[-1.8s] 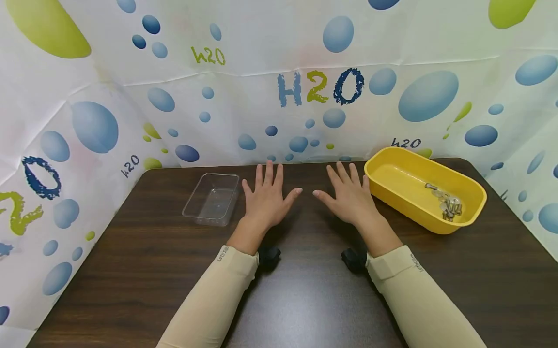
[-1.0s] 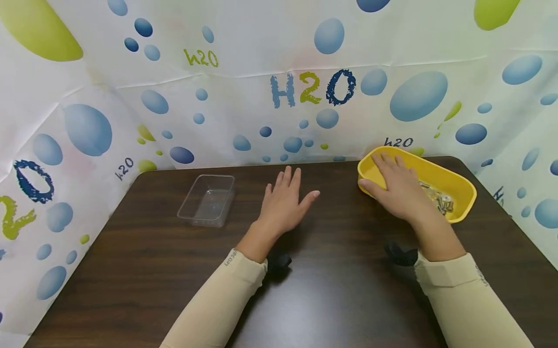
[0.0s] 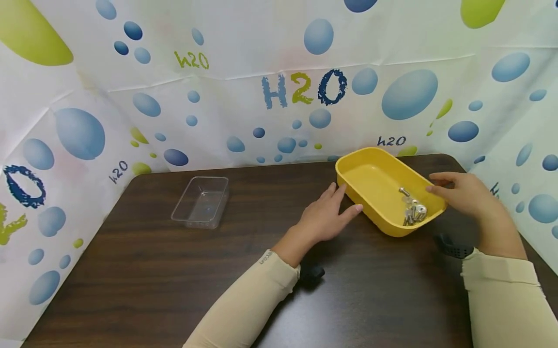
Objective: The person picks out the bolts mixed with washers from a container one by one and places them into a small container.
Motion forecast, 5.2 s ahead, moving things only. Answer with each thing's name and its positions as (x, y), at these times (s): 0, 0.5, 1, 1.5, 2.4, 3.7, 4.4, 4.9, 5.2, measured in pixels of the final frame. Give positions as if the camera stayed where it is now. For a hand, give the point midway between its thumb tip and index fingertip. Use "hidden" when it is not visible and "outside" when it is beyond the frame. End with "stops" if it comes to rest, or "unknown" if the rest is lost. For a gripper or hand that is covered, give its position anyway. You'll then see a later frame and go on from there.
yellow plastic tub: (390, 191) (349, 193) (324, 195) (310, 193) (304, 195) (293, 197) stops
silver bolt: (405, 192) (368, 200) (343, 203) (332, 202) (326, 204) hidden hidden hidden (293, 193)
left hand: (346, 194) (319, 192) (290, 194) (278, 192) (276, 200) unknown
right hand: (420, 182) (375, 191) (350, 193) (337, 192) (336, 191) (306, 193) (315, 202) (292, 196) (292, 195)

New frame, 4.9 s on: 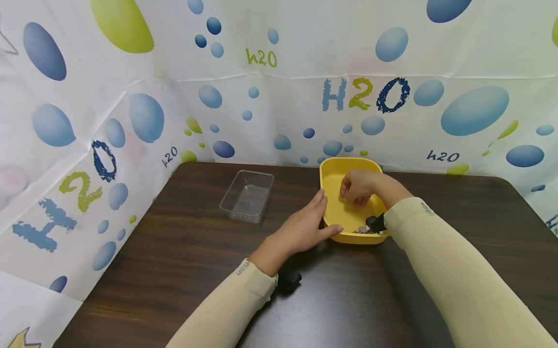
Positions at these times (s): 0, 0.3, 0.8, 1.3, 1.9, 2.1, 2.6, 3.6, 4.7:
silver bolt: hidden (343, 197) (339, 186) (318, 170) (270, 169) (256, 176) (242, 198) hidden hidden
right hand: (339, 200) (339, 198) (337, 191) (313, 176) (264, 174) (251, 181) (237, 200) (237, 211) (238, 210)

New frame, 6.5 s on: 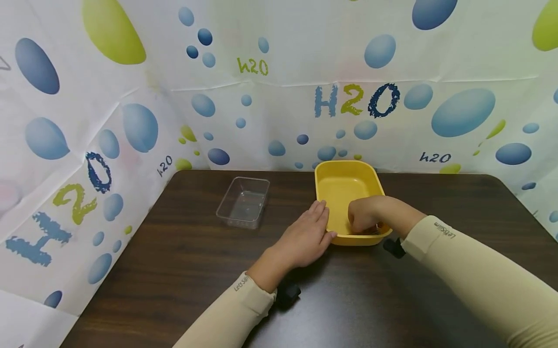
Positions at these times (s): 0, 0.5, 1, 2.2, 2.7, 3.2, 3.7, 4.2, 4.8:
silver bolt: hidden hidden hidden hidden (343, 216) (342, 217) (339, 210) (333, 202) (302, 189)
right hand: (352, 233) (347, 236) (347, 233) (337, 227) (335, 222) (336, 221) (332, 213) (326, 203) (295, 191)

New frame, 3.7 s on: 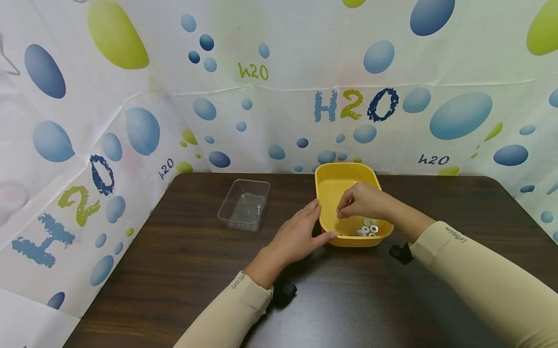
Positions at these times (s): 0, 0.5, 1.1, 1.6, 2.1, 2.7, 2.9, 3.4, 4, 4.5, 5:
silver bolt: (338, 213) (333, 204) (302, 191) (263, 195) (243, 201) (237, 212) hidden hidden hidden hidden (252, 215)
right hand: (331, 215) (325, 205) (295, 194) (256, 197) (235, 205) (231, 215) (230, 218) (234, 219) (232, 219) (228, 216) (245, 204)

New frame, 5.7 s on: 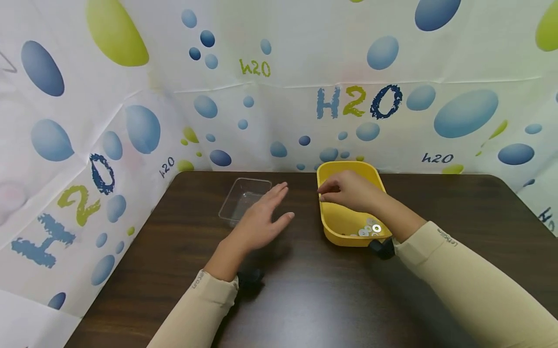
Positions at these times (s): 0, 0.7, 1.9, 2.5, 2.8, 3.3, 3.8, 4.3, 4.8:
silver bolt: hidden hidden hidden (342, 228) (338, 225) (338, 220) (337, 210) (330, 204) (310, 196)
left hand: (284, 201) (320, 219) (320, 221) unknown
right hand: (312, 197) (339, 235) (336, 238) (331, 233) (329, 226) (329, 224) (328, 215) (321, 208) (301, 203)

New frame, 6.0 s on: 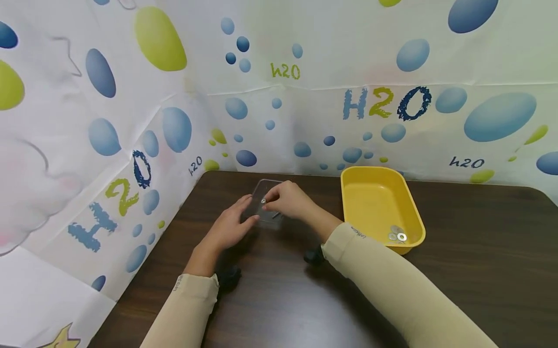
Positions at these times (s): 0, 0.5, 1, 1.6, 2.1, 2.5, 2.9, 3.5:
silver bolt: (263, 202) (257, 210) hidden hidden hidden (286, 204) stops
right hand: (256, 205) (252, 214) (254, 218) (255, 219) (255, 206) (274, 197) (314, 191) (362, 215)

